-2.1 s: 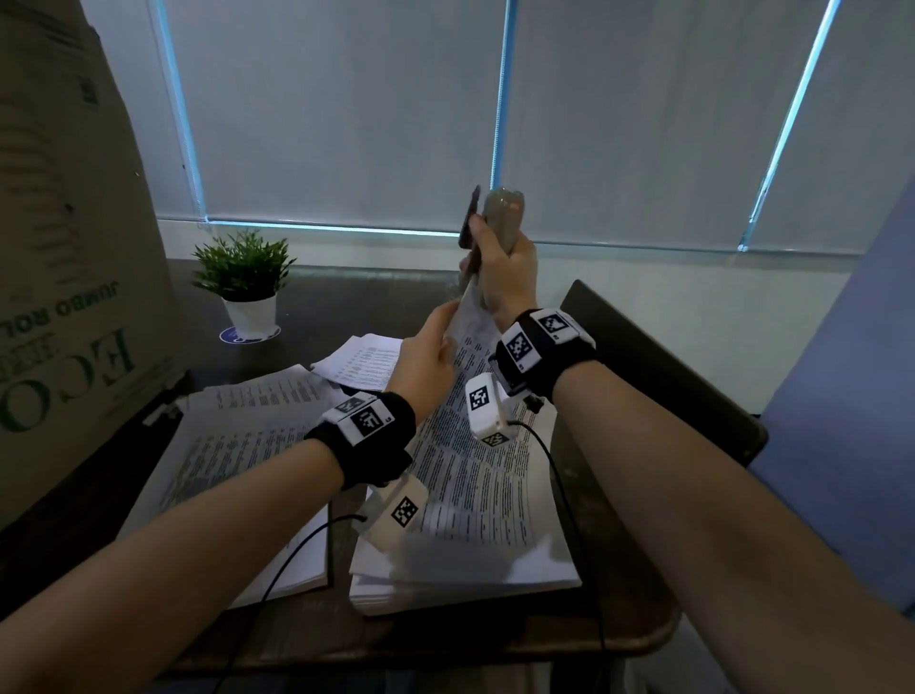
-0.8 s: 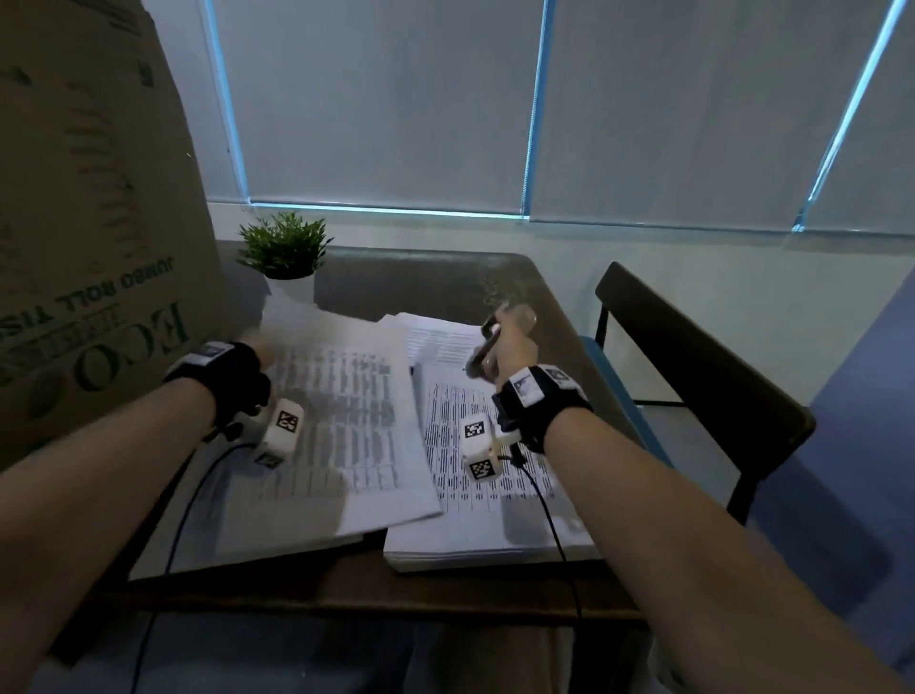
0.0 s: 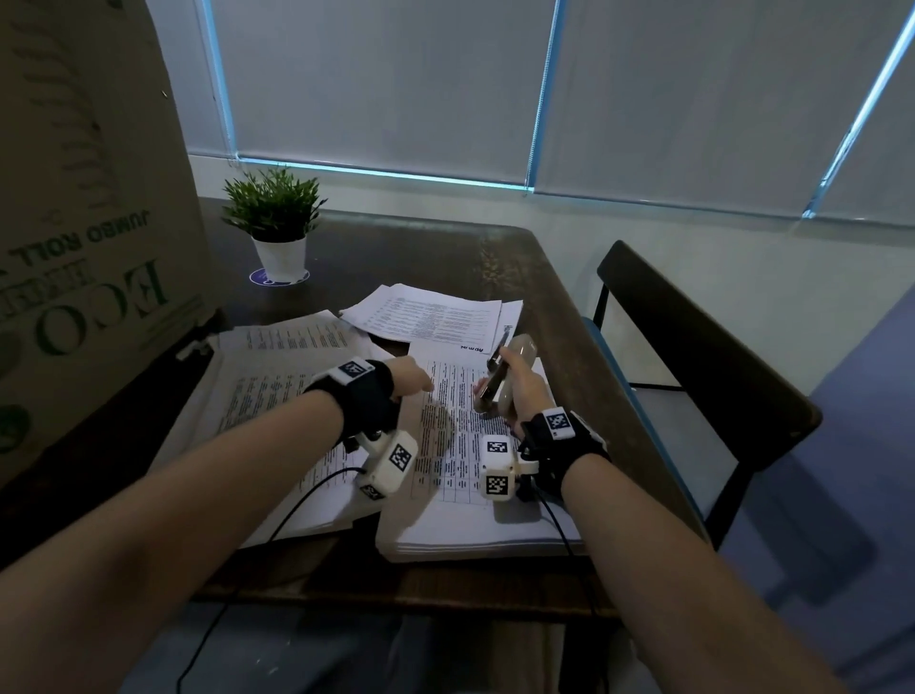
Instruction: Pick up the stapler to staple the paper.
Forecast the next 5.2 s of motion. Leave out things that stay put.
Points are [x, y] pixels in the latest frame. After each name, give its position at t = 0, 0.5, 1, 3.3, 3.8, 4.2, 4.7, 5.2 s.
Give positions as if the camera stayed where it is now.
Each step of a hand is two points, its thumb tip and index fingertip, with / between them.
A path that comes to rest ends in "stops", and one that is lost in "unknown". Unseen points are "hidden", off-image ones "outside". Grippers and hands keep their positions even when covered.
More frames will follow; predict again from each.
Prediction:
grey stapler: [506, 372] [508, 372] [607, 224] [503, 369] [508, 374] [512, 371] [615, 207] [726, 112]
printed paper set: [460, 444] [461, 428] [506, 221] [303, 440] [299, 430] stops
printed paper set: hidden hidden [474, 449] [474, 449] [474, 449] [466, 423] [531, 212] [597, 276]
left hand: [432, 383]/[414, 379] [432, 371]/[426, 371] [420, 194]/[428, 180] [323, 349]/[314, 343] [427, 392]/[417, 393] [428, 366]/[430, 368] [427, 190]/[434, 186] [512, 199]/[518, 214]
right hand: [495, 348]/[488, 373] [495, 348]/[487, 369] [595, 200]/[576, 228] [499, 342]/[492, 363] [508, 350]/[492, 370] [504, 349]/[495, 365] [596, 190]/[579, 204] [685, 95]/[703, 99]

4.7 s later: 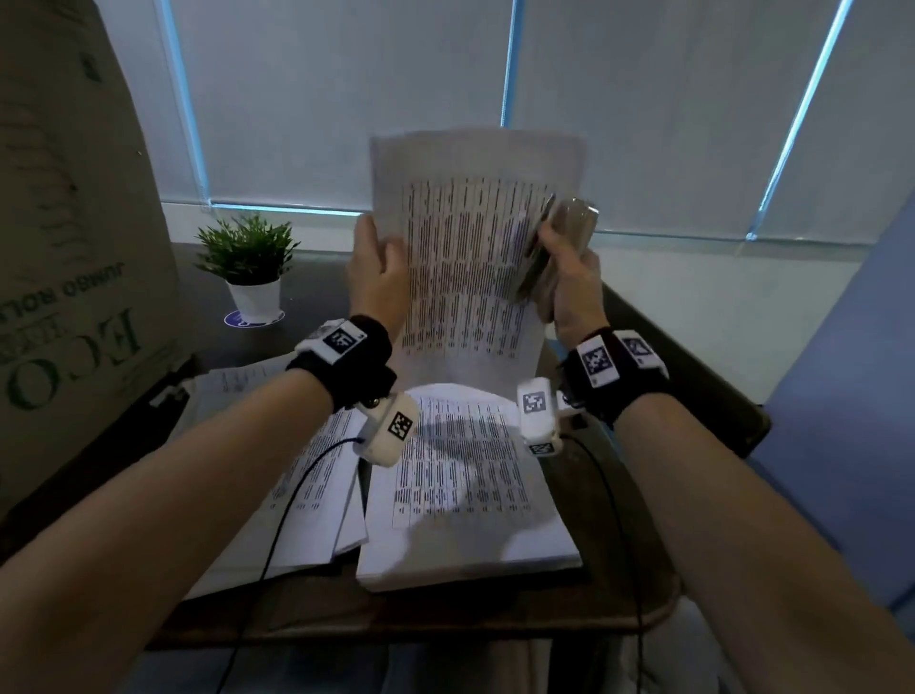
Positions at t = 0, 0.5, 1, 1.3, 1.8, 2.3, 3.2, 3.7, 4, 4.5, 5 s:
grey stapler: [559, 246] [641, 165] [623, 124] [623, 124] [521, 291] [488, 396] [499, 389] [560, 262] [624, 207] [621, 71] [618, 92]
printed paper set: [466, 265] [527, 314] [565, 370] [559, 380] [334, 405] [267, 478] stops
printed paper set: [460, 478] [460, 478] [460, 478] [460, 478] [460, 478] [460, 478] [436, 445] [472, 298] [508, 290] [566, 341] [552, 361]
left hand: [390, 238]/[396, 234] [468, 242]/[475, 254] [518, 266]/[523, 286] [518, 274]/[519, 287] [263, 340]/[257, 350] [352, 397]/[341, 404] [391, 384]/[401, 392] [392, 262]/[401, 268] [434, 240]/[442, 255] [515, 222]/[512, 248] [518, 237]/[521, 248]
right hand: [541, 232]/[527, 245] [605, 153]/[621, 155] [598, 106]/[583, 146] [599, 101]/[582, 153] [517, 262]/[502, 297] [480, 368]/[476, 396] [484, 366]/[487, 391] [541, 250]/[534, 261] [590, 194]/[608, 207] [595, 56]/[579, 101] [591, 71]/[575, 124]

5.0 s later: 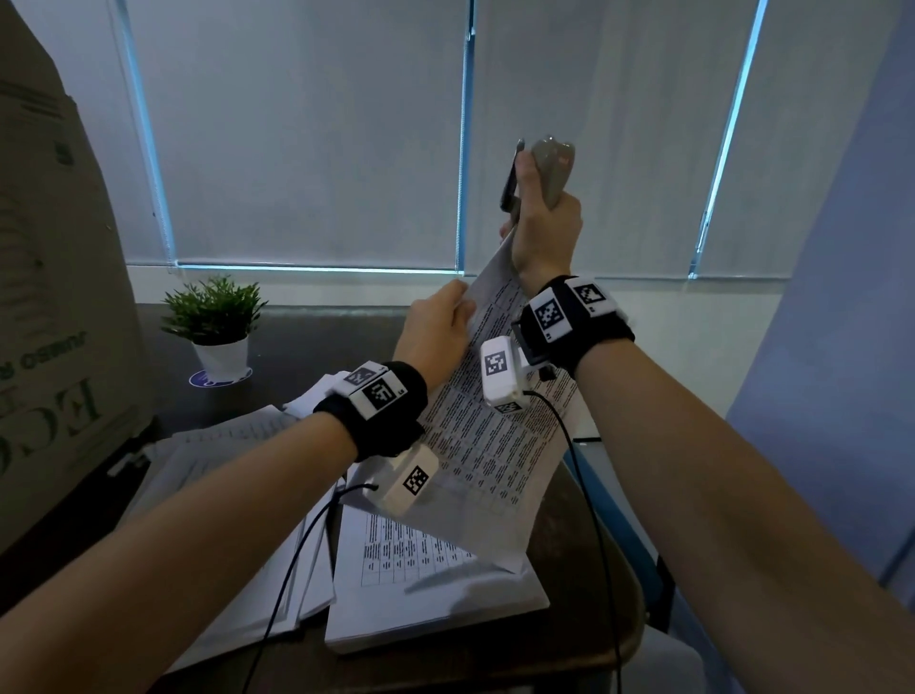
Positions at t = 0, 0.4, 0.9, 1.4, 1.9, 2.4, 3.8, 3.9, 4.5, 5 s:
grey stapler: [540, 176] [485, 318] [453, 439] [461, 444] [461, 445] [461, 444] [511, 367] [542, 326] [571, 166] [546, 173]
printed paper set: [483, 412] [328, 420] [230, 531] stops
printed paper set: [422, 565] [422, 565] [422, 565] [422, 565] [397, 505] [401, 514] [443, 363] [454, 358] [509, 400] [498, 414]
left hand: [467, 295]/[470, 304] [252, 367]/[254, 367] [254, 433]/[253, 432] [373, 468]/[355, 465] [364, 462]/[365, 461] [378, 481]/[357, 478] [375, 336]/[386, 341] [388, 311]/[397, 322] [480, 296]/[485, 311] [464, 312]/[466, 325]
right hand: [517, 159]/[508, 201] [485, 286]/[472, 317] [455, 407]/[442, 434] [463, 419]/[449, 441] [463, 421]/[451, 441] [462, 420]/[449, 441] [489, 360]/[502, 366] [518, 313]/[542, 323] [546, 144]/[532, 189] [523, 150]/[513, 203]

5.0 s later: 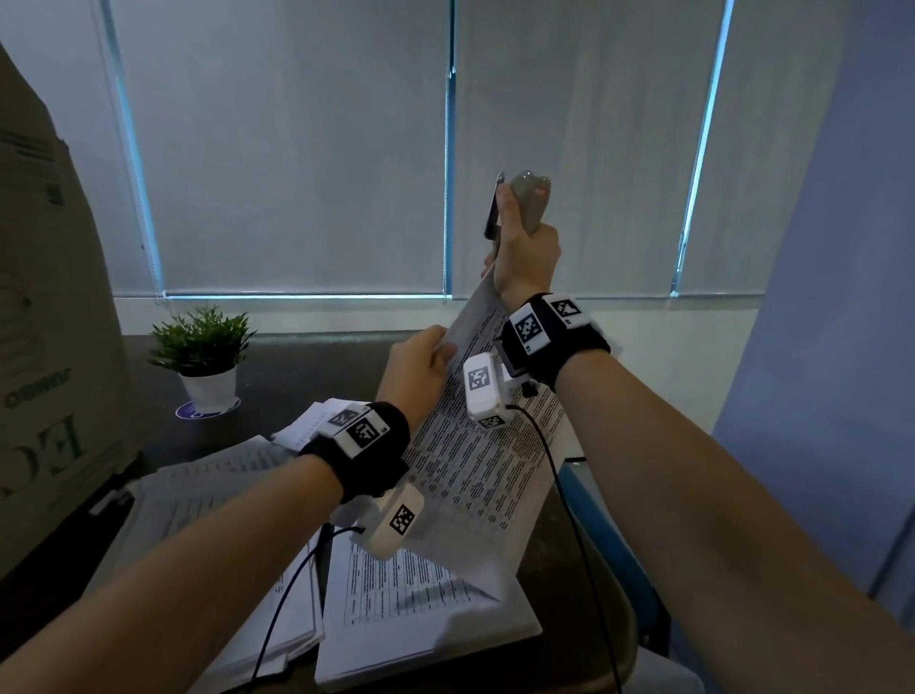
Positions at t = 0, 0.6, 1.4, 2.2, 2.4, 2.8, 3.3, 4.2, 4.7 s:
grey stapler: [520, 208] [427, 397] [443, 471] [444, 473] [444, 473] [445, 471] [456, 466] [451, 488] [452, 489]
printed paper set: [479, 441] [271, 493] [211, 560] stops
printed paper set: [415, 594] [415, 594] [415, 594] [381, 535] [383, 537] [385, 528] [401, 541] [404, 551] [405, 554]
left hand: [447, 340]/[450, 352] [220, 426]/[210, 433] [375, 497]/[358, 504] [378, 502]/[356, 482] [378, 505]/[358, 486] [373, 465]/[365, 458] [365, 481]/[369, 437] [364, 498]/[364, 447] [367, 500]/[363, 443]
right hand: [499, 187]/[491, 236] [422, 360]/[417, 391] [436, 449]/[429, 470] [439, 451]/[431, 470] [440, 451]/[430, 470] [438, 448]/[431, 468] [440, 444]/[435, 465] [440, 459]/[431, 473] [442, 461]/[430, 474]

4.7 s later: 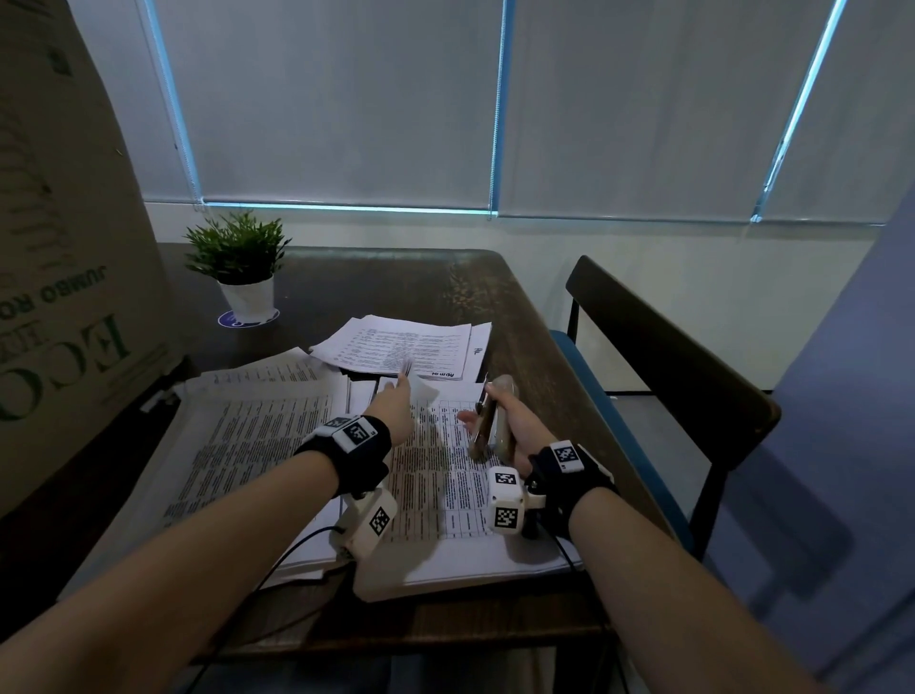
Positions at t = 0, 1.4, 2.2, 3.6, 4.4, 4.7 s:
grey stapler: [493, 415] [660, 122] [647, 34] [494, 400] [516, 380] [545, 265]
printed paper set: [446, 481] [505, 299] [540, 341] [256, 486] stops
printed paper set: hidden [455, 502] [455, 502] [455, 502] [444, 443] [455, 285]
left hand: [405, 419]/[401, 361] [445, 211]/[447, 237] [517, 219]/[518, 244] [410, 415]/[385, 407] [393, 380]/[403, 381] [371, 243]/[386, 245]
right hand: [485, 386]/[470, 398] [624, 107]/[637, 116] [619, 2]/[593, 75] [499, 372]/[481, 394] [503, 359]/[505, 383] [531, 240]/[517, 257]

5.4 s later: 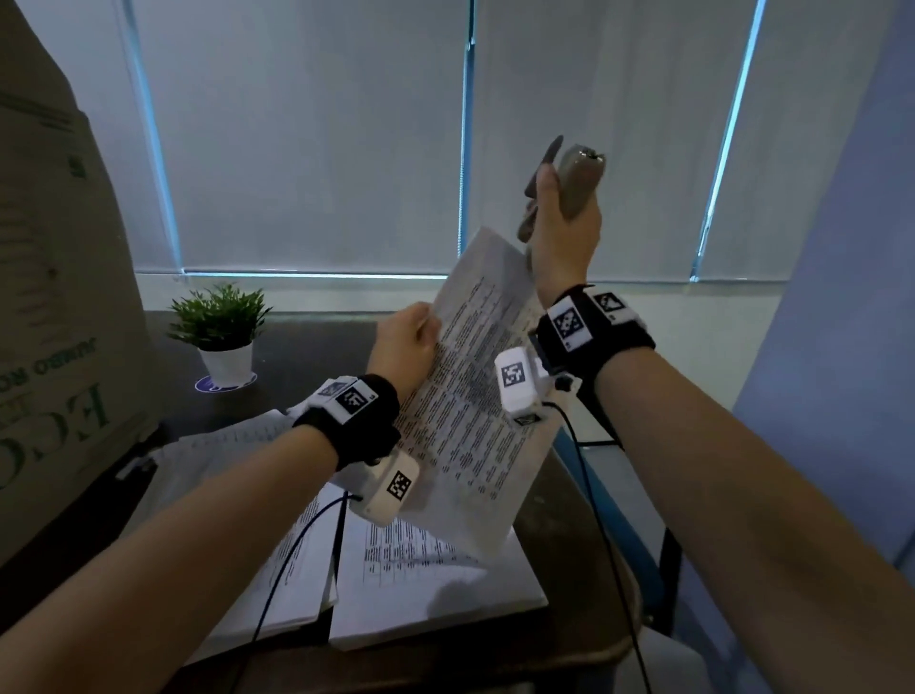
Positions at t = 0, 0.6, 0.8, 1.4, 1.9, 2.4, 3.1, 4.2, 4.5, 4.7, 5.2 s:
grey stapler: [570, 183] [554, 193] [542, 217] [456, 446] [464, 454] [465, 453] [489, 382] [597, 212] [566, 269] [484, 367] [471, 452]
printed paper set: [479, 393] [491, 423] [452, 421] [244, 527] [237, 531] [237, 531] [237, 531] [237, 531] [237, 531] hidden hidden
printed paper set: [426, 569] [426, 569] [426, 569] [426, 569] [426, 569] [405, 501] [430, 370] [512, 425] [425, 408] [305, 449] [240, 542]
left hand: [431, 313]/[437, 325] [461, 324]/[465, 336] [402, 340]/[412, 342] [214, 450]/[202, 440] [376, 478]/[355, 475] [373, 448]/[379, 453] [368, 351]/[378, 349] [502, 333]/[501, 341] [361, 329]/[362, 341] [256, 389]/[245, 394] [319, 447]/[309, 454]
right hand: [540, 171]/[540, 185] [533, 173]/[524, 211] [524, 193]/[511, 221] [452, 410]/[442, 440] [468, 424]/[452, 448] [463, 426]/[453, 445] [473, 370]/[474, 382] [579, 190]/[566, 227] [561, 241]/[540, 267] [491, 334]/[474, 363] [469, 419]/[457, 447]

